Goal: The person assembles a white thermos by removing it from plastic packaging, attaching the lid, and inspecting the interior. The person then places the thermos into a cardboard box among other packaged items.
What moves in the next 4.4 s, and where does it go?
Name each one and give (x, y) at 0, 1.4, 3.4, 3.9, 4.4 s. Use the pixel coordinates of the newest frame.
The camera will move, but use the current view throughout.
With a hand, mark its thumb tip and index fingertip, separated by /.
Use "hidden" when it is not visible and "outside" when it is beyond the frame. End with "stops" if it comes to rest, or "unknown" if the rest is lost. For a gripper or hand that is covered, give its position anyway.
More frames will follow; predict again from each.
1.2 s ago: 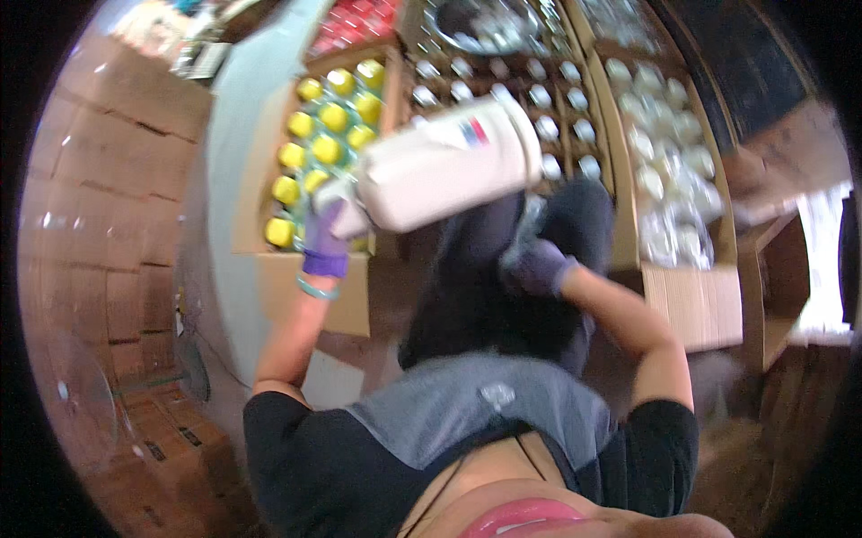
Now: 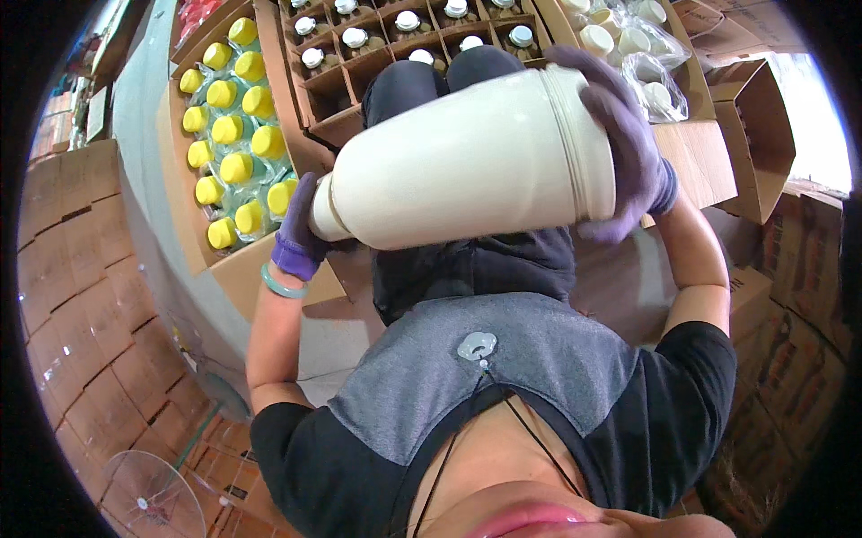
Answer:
white thermos shell with handle: (451, 164) (436, 130) (492, 223) stops
round white thermos base cap with black center: (587, 145) (601, 140) (507, 45) (456, 43) (424, 108)
left hand: (311, 177)/(342, 167) (339, 139)/(364, 107) (436, 93)/(459, 32) (444, 69)/outside (348, 53)/(343, 32)
right hand: (581, 227)/(581, 74) (609, 221)/(612, 96) (515, 27)/outside (448, 46)/outside (414, 123)/(386, 68)

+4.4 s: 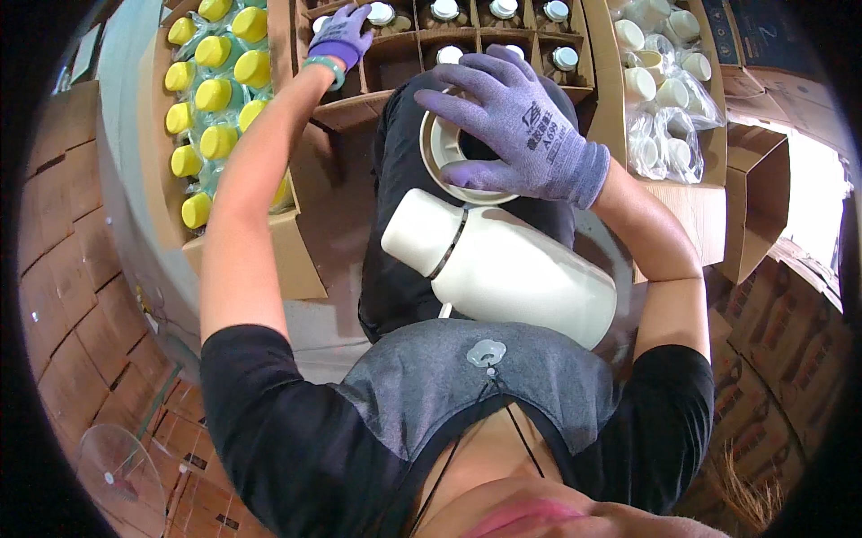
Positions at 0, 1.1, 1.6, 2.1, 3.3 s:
white thermos shell with handle: (501, 269) (501, 269) (501, 269) (513, 283) (488, 260)
silver glass thermos liner: hidden (393, 61) (509, 194) (697, 237) hidden
left hand: (365, 31)/(364, 5) (215, 141)/(240, 111) (282, 357)/(259, 163) (429, 297)/(473, 250) (368, 254)/(378, 202)
right hand: (451, 169)/(432, 95) (584, 105)/(529, 34) (644, 201)/(652, 130) (724, 280)/(723, 252) (569, 287)/(580, 241)

